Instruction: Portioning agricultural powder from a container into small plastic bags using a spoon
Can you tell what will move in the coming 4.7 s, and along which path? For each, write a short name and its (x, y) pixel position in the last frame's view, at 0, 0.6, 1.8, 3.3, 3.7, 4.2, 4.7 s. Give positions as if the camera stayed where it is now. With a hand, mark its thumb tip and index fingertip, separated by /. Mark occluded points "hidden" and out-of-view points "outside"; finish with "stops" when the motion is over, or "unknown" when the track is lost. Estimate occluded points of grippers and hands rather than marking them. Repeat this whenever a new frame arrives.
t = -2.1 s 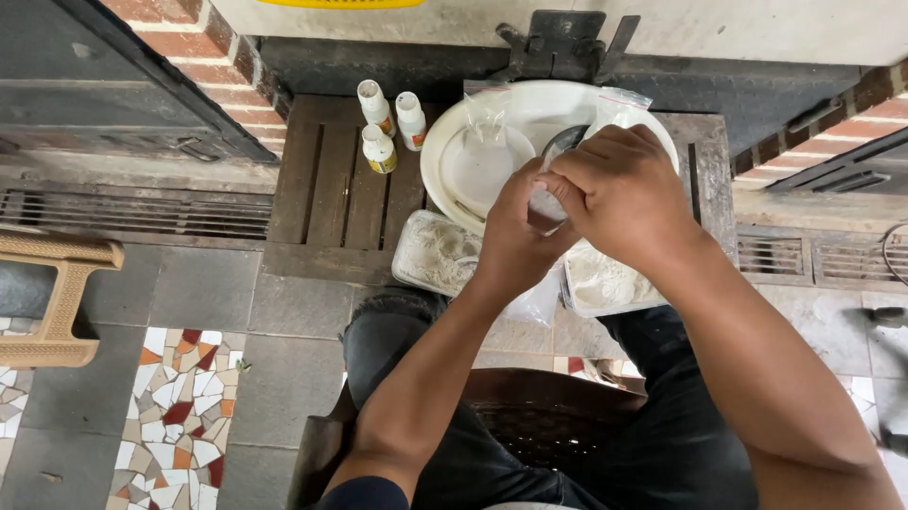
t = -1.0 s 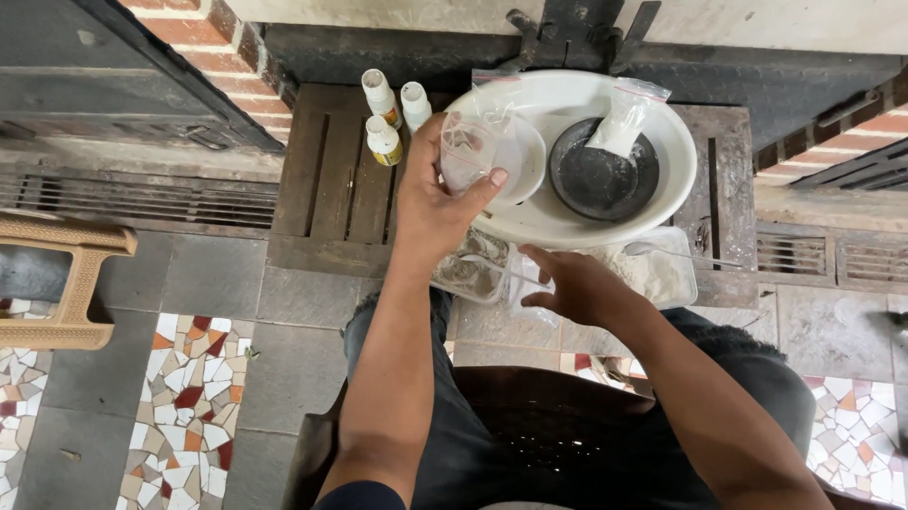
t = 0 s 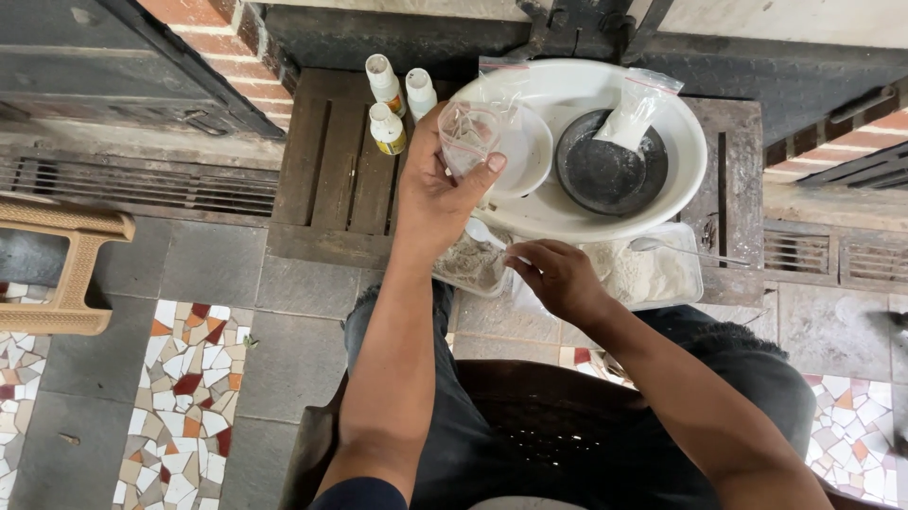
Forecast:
small clear zip bag: (467, 137) (463, 136) (495, 157) (465, 134) stops
white plastic spoon: (501, 245) (499, 245) (617, 210) (508, 248) stops
left hand: (498, 155)/(460, 98) (495, 152)/(456, 96) (513, 181)/(481, 116) (495, 149)/(451, 98) (497, 156)/(452, 97) stops
right hand: (508, 259)/(507, 252) (506, 253)/(508, 244) (692, 219)/(689, 210) (522, 246)/(519, 242) (533, 241)/(526, 239) (514, 254)/(511, 251) (521, 248)/(519, 243)

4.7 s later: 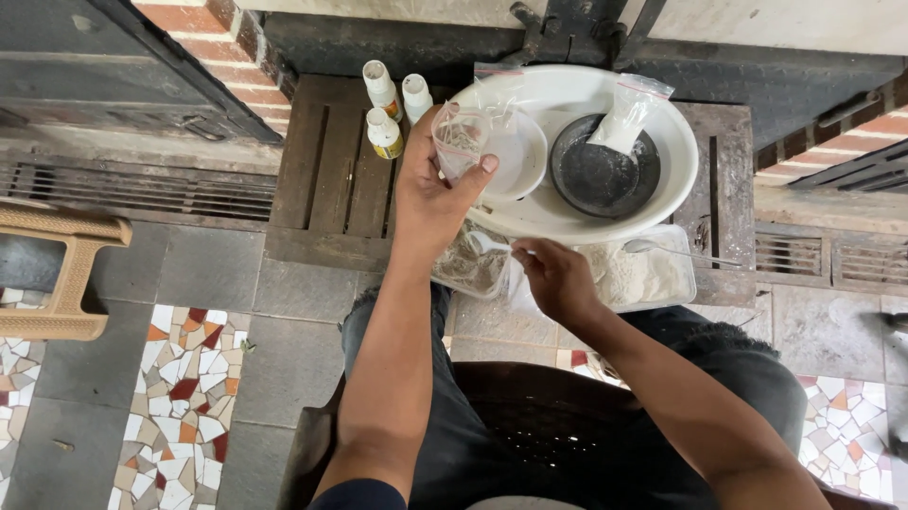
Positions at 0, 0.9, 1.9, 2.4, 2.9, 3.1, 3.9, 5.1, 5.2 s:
small clear zip bag: (458, 142) (428, 133) (534, 194) (507, 171) (464, 146) (466, 148) (467, 147) (447, 139) (444, 137)
white plastic spoon: (505, 248) (524, 232) (598, 204) (612, 216) (501, 256) (499, 257) (496, 255) (525, 235) (552, 229)
left hand: (492, 159)/(446, 102) (462, 147)/(414, 100) (555, 221)/(538, 154) (527, 202)/(511, 137) (494, 168)/(453, 109) (495, 166)/(454, 108) (497, 166)/(455, 109) (480, 156)/(434, 103) (476, 152)/(431, 103)
right hand: (515, 249)/(513, 244) (563, 223)/(553, 225) (627, 221)/(619, 222) (668, 247)/(655, 244) (513, 265)/(510, 264) (509, 264)/(507, 262) (506, 267)/(502, 264) (566, 226)/(557, 226) (588, 220)/(579, 221)

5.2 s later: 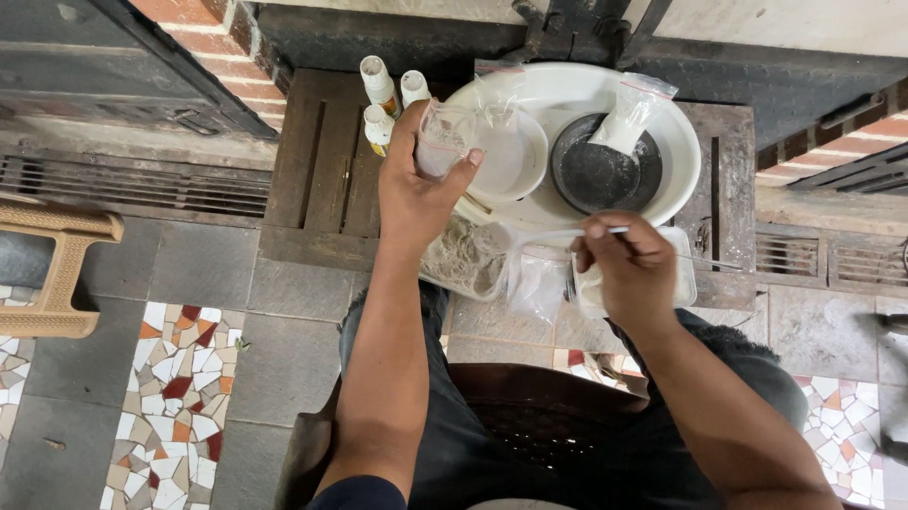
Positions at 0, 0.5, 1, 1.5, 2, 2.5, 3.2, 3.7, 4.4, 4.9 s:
small clear zip bag: (444, 139) (526, 185) (544, 198) (458, 146) (466, 147) (471, 151) (456, 146) (494, 161) (538, 187) (474, 152)
white plastic spoon: (553, 234) (646, 207) (592, 214) (584, 235) (495, 254) (500, 249) (509, 239) (618, 205) (593, 217) (602, 233)
left hand: (478, 155)/(432, 104) (540, 215)/(528, 149) (560, 232)/(547, 163) (489, 166)/(452, 108) (498, 168)/(452, 111) (500, 174)/(457, 115) (490, 163)/(445, 107) (514, 188)/(487, 124) (557, 215)/(538, 150) (501, 176)/(469, 118)
right hand: (591, 225)/(582, 226) (723, 216)/(715, 207) (635, 240)/(620, 243) (636, 255)/(629, 249) (514, 254)/(511, 253) (515, 252)/(509, 246) (544, 235)/(533, 235) (699, 218)/(683, 211) (629, 245)/(622, 243) (667, 262)/(654, 251)

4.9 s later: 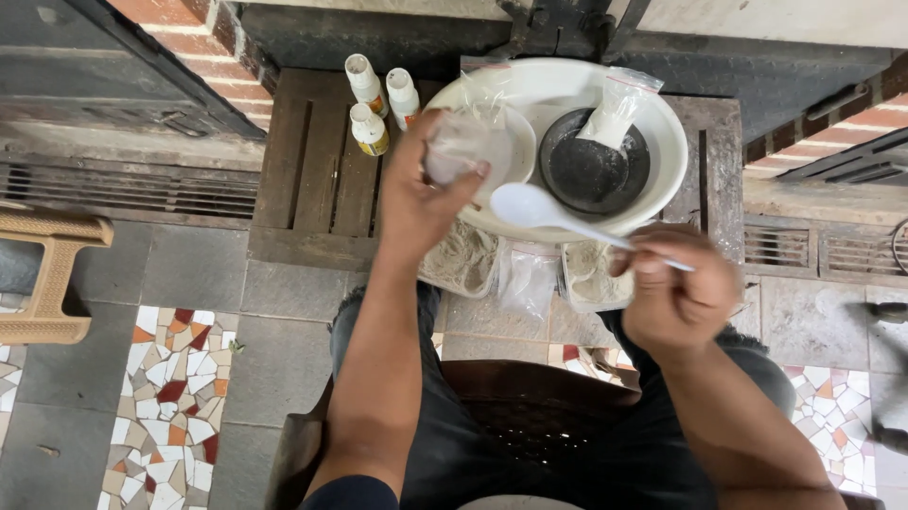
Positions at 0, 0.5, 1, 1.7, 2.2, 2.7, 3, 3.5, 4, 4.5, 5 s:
small clear zip bag: (457, 150) (437, 146) (442, 146) (445, 148) (448, 149) (450, 150) (449, 150) (448, 150) (438, 146) (484, 165) (523, 194)
white plastic spoon: (585, 229) (451, 241) (480, 252) (488, 268) (485, 270) (487, 256) (488, 254) (492, 248) (512, 238) (628, 224) (596, 208)
left hand: (485, 174)/(450, 116) (468, 163)/(429, 108) (470, 163)/(434, 110) (479, 165)/(432, 108) (483, 167)/(437, 108) (483, 167)/(440, 109) (482, 167)/(436, 110) (483, 167)/(437, 108) (475, 161)/(429, 107) (507, 198)/(481, 130) (544, 220)/(529, 154)
right hand: (649, 257)/(635, 246) (473, 260)/(455, 249) (493, 272)/(482, 267) (501, 279)/(495, 275) (494, 290)/(490, 283) (495, 269)/(491, 265) (498, 263)/(493, 259) (507, 252)/(503, 247) (554, 230)/(542, 232) (713, 237)/(698, 229) (640, 235)/(633, 228)

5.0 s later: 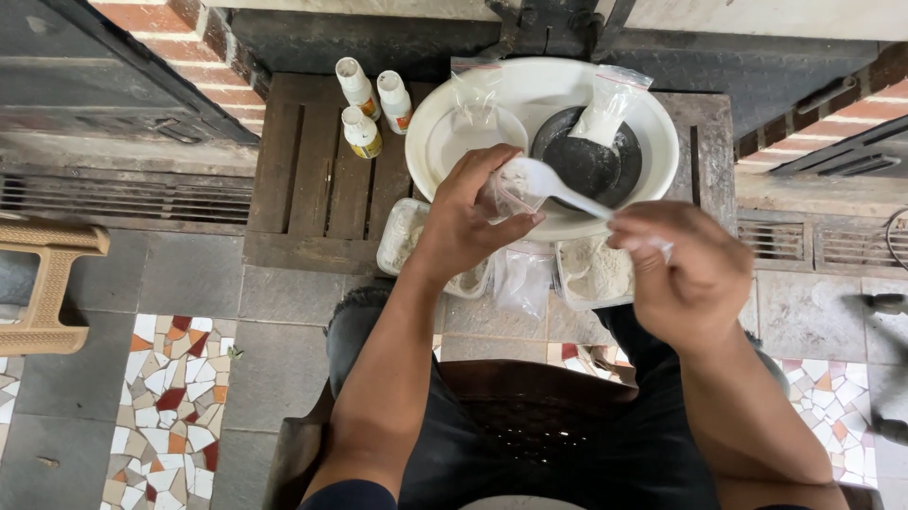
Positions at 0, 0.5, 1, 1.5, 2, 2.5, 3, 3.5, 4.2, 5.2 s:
small clear zip bag: (514, 193) (440, 149) (443, 151) (443, 151) (414, 138) (503, 187) (519, 186) (436, 148) (449, 153) (444, 152)
white plastic spoon: (585, 204) (574, 235) (478, 248) (479, 248) (518, 234) (617, 198) (569, 213) (535, 245) (477, 254) (493, 244)
left hand: (535, 218)/(518, 153) (471, 174)/(436, 118) (470, 174)/(433, 117) (469, 174)/(432, 116) (445, 154)/(402, 106) (528, 214)/(511, 153) (536, 217)/(514, 153) (464, 168)/(422, 114) (480, 174)/(438, 115) (476, 172)/(431, 114)
right hand: (629, 231)/(621, 223) (635, 256)/(627, 246) (490, 258)/(487, 251) (492, 257)/(491, 249) (566, 230)/(554, 228) (689, 206)/(673, 205) (601, 240)/(591, 244) (580, 261)/(568, 261) (488, 269)/(484, 267) (506, 245)/(503, 242)

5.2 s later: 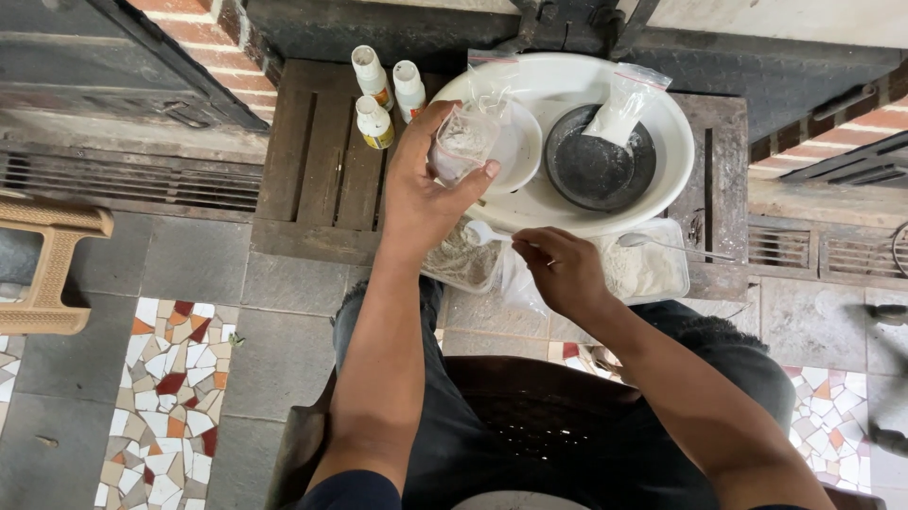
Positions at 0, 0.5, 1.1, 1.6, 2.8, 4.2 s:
small clear zip bag: (464, 144) (464, 141) (529, 174) (464, 144) (579, 197) (604, 211)
white plastic spoon: (506, 239) (583, 214) (591, 200) (495, 257) (469, 249) (469, 249)
left hand: (495, 165)/(452, 105) (492, 160)/(452, 101) (547, 206)/(524, 140) (496, 162)/(452, 105) (603, 233)/(577, 165) (613, 265)/(577, 197)
right hand: (518, 241)/(515, 238) (650, 209)/(637, 205) (628, 230)/(615, 229) (513, 264)/(510, 260) (598, 211)/(594, 216) (632, 208)/(636, 217)

